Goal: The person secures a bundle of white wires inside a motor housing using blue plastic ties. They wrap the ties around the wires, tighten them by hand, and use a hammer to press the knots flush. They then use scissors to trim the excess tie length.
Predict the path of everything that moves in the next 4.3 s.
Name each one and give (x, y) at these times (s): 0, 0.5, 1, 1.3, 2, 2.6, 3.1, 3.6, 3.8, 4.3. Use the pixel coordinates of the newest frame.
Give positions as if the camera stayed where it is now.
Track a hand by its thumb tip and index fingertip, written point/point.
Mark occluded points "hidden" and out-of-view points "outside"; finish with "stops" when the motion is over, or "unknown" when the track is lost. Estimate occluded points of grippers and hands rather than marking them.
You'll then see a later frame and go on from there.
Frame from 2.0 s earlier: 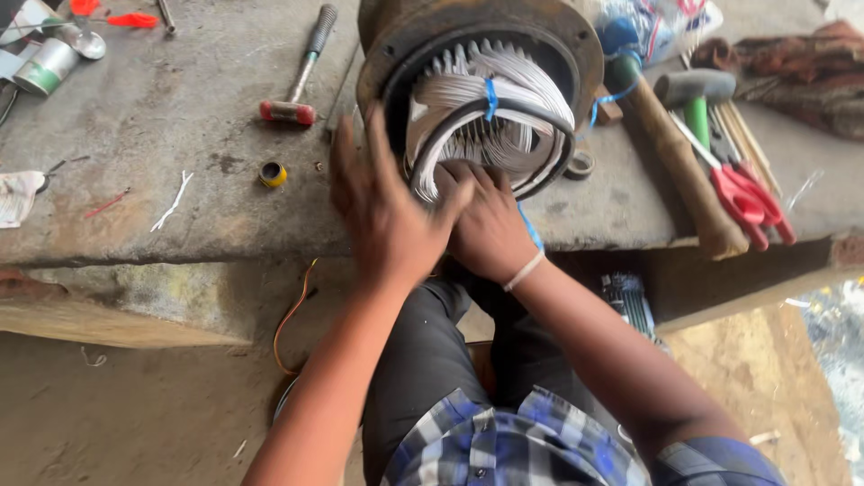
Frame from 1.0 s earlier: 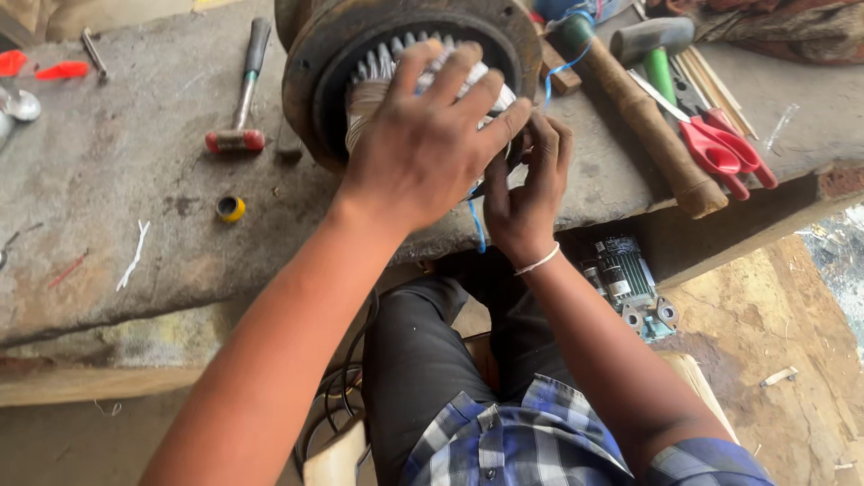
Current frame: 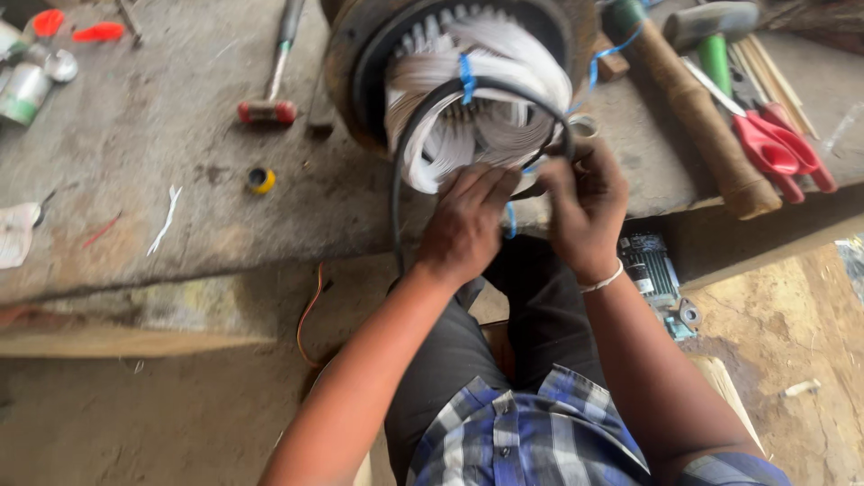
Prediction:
black power cable: (443, 92) (439, 96) (442, 97) (442, 99) (441, 101) (451, 102) (446, 109) (436, 115) stops
left hand: (496, 201)/(517, 167) (435, 210)/(428, 207) (440, 207)/(411, 187) (432, 205)/(413, 194) (432, 202)/(417, 198) (451, 176)/(403, 135) (448, 133)/(427, 86) (479, 221)/(480, 195) (449, 237)/(445, 212) (436, 209)/(408, 182)
right hand: (545, 165)/(553, 155) (517, 203)/(531, 189) (526, 161)/(574, 99) (531, 157)/(562, 112) (531, 146)/(566, 86) (531, 145)/(565, 76) (533, 149)/(562, 85) (531, 154)/(561, 85) (533, 152)/(564, 83) (528, 157)/(565, 87)

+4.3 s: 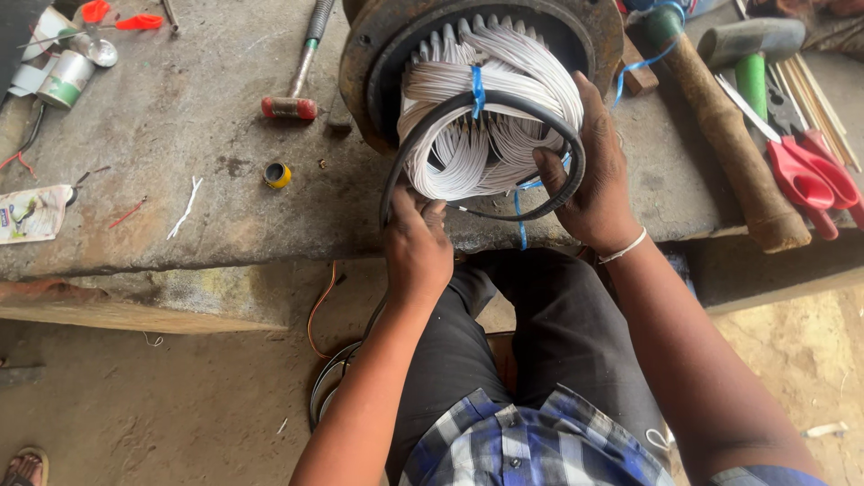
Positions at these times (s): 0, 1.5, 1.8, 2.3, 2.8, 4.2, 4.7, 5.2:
long blue plastic tie: (520, 216) (520, 216) (520, 216) (520, 216) (520, 216) (546, 315) (478, 202) hidden
black power cable: (452, 103) (457, 108) (467, 102) (474, 116) (478, 123) stops
left hand: (438, 204)/(411, 173) (561, 157)/(547, 128) (555, 142)/(549, 111) (568, 150)/(552, 120) (566, 158)/(555, 137) (523, 305)/(524, 307) (514, 229)/(511, 207) (529, 218)/(515, 176)
right hand: (539, 155)/(586, 78) (530, 102)/(654, 12) (553, 95)/outside (550, 111)/(638, 15) (607, 151)/(698, 47) (560, 328)/(553, 279) (510, 202)/(504, 184) (507, 205)/(505, 198)

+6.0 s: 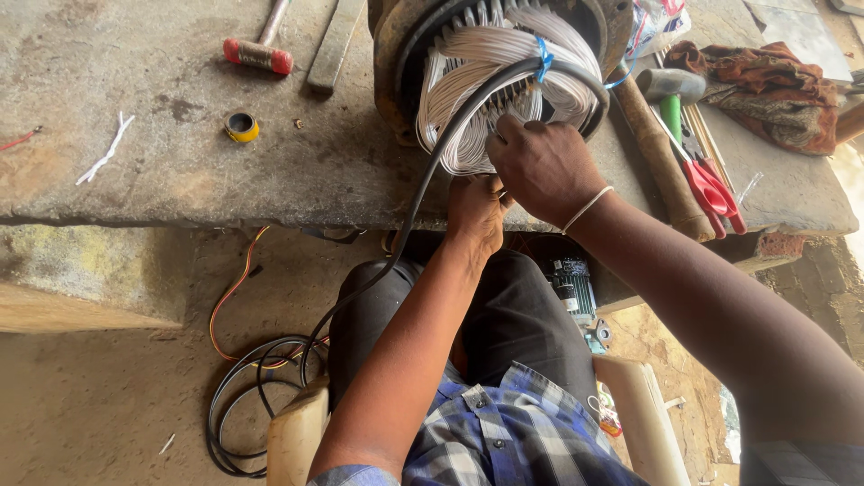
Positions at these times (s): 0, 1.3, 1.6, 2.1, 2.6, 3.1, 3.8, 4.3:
long blue plastic tie: hidden (509, 196) (541, 148) (508, 135) hidden hidden hidden hidden
left hand: (510, 175)/(503, 172) (522, 242)/(519, 252) (479, 189)/(492, 188) (502, 177)/(503, 157) (507, 182)/(510, 170) (510, 171)/(511, 160) (509, 170)/(509, 159) (500, 172)/(498, 158)
right hand: (495, 167)/(507, 149) (520, 240)/(500, 215) (552, 159)/(547, 163) (524, 132)/(538, 133) (517, 142)/(524, 148) (504, 134)/(512, 139) (497, 123)/(503, 124) (481, 135)/(492, 122)

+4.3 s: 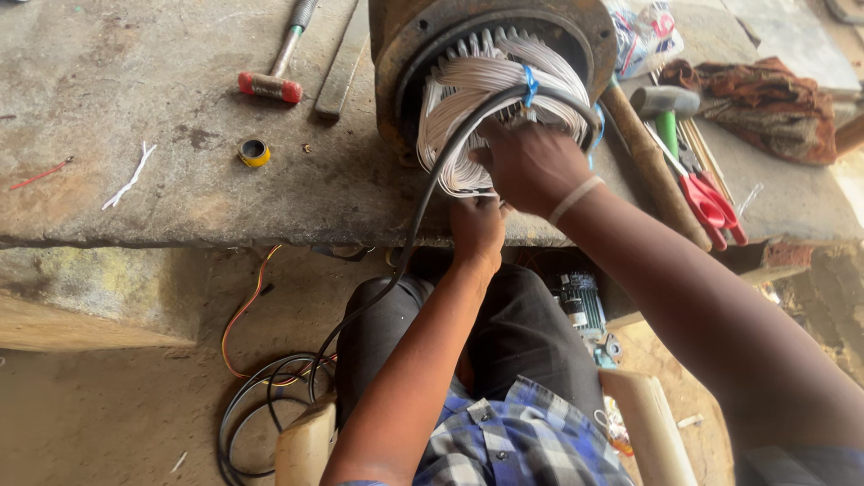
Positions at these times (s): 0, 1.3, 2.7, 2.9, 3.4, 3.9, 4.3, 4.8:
long blue plastic tie: hidden (506, 180) (499, 179) (500, 181) (508, 224) (500, 213) (502, 198) (600, 171)
left hand: (497, 188)/(495, 173) (484, 181)/(473, 176) (480, 193)/(440, 172) (480, 190)/(436, 167) (478, 185)/(489, 207) (491, 198)/(506, 207) (491, 203)/(505, 211) (487, 206)/(502, 216)
right hand: (474, 153)/(485, 140) (536, 166)/(539, 198) (555, 156)/(616, 91) (543, 194)/(613, 123) (529, 256)/(531, 271) (529, 270)/(532, 257) (553, 206)/(543, 179) (501, 199)/(514, 192)

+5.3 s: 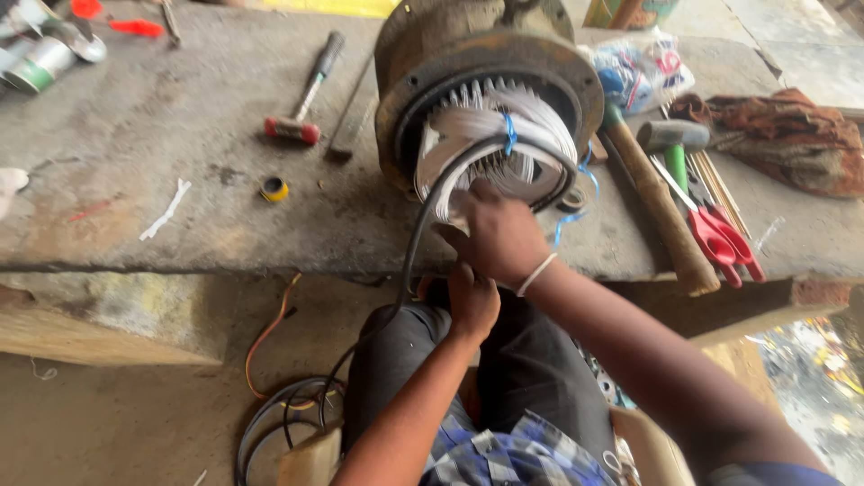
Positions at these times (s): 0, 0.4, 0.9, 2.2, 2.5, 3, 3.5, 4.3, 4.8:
green-handled mallet: (674, 147) (674, 147) (677, 151) (517, 247) (524, 280) (492, 270) (525, 241) (509, 210) (549, 264)
long blue plastic tie: (564, 223) (560, 227) (478, 235) (484, 245) (485, 233) (553, 235) (483, 243) stops
left hand: (486, 256)/(489, 247) (497, 265)/(489, 261) (475, 254)/(490, 263) (483, 255)/(494, 264) (485, 255)/(495, 262) (484, 263)/(495, 266) (492, 267)/(490, 258) (480, 270)/(488, 281) (480, 262)/(490, 275)
right hand: (445, 235)/(460, 211) (441, 233)/(450, 209) (686, 156)/(695, 154) (520, 261)/(521, 261) (531, 288)/(540, 258) (498, 303)/(510, 275) (510, 284)/(517, 275) (506, 246)/(511, 253) (546, 282)/(555, 264)

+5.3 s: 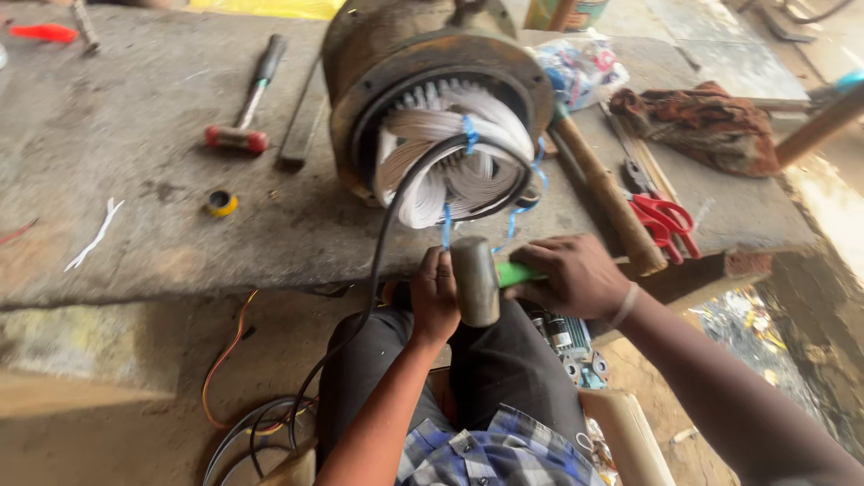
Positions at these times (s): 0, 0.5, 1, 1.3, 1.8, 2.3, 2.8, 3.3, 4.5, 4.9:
green-handled mallet: (494, 277) (583, 202) stops
long blue plastic tie: (447, 232) (445, 237) (453, 224) (456, 231) (462, 222) (464, 212) (530, 223) (455, 227) (455, 222) (455, 219)
left hand: (446, 253)/(459, 263) (445, 258)/(458, 270) (455, 256)/(463, 258) (463, 282)/(463, 269) (476, 246)/(474, 239) (471, 241)/(466, 229) (459, 242)/(452, 234) (440, 273)/(439, 263) (458, 256)/(473, 239) (467, 243)/(471, 222)
right hand: (507, 292)/(516, 262) (585, 218)/(598, 215) (458, 237)/(464, 232) (464, 244)/(457, 241) (469, 247)/(464, 241) (468, 245)/(467, 243) (467, 243)/(461, 248) (466, 255)/(463, 249) (484, 259)/(484, 253) (480, 249)/(481, 243)

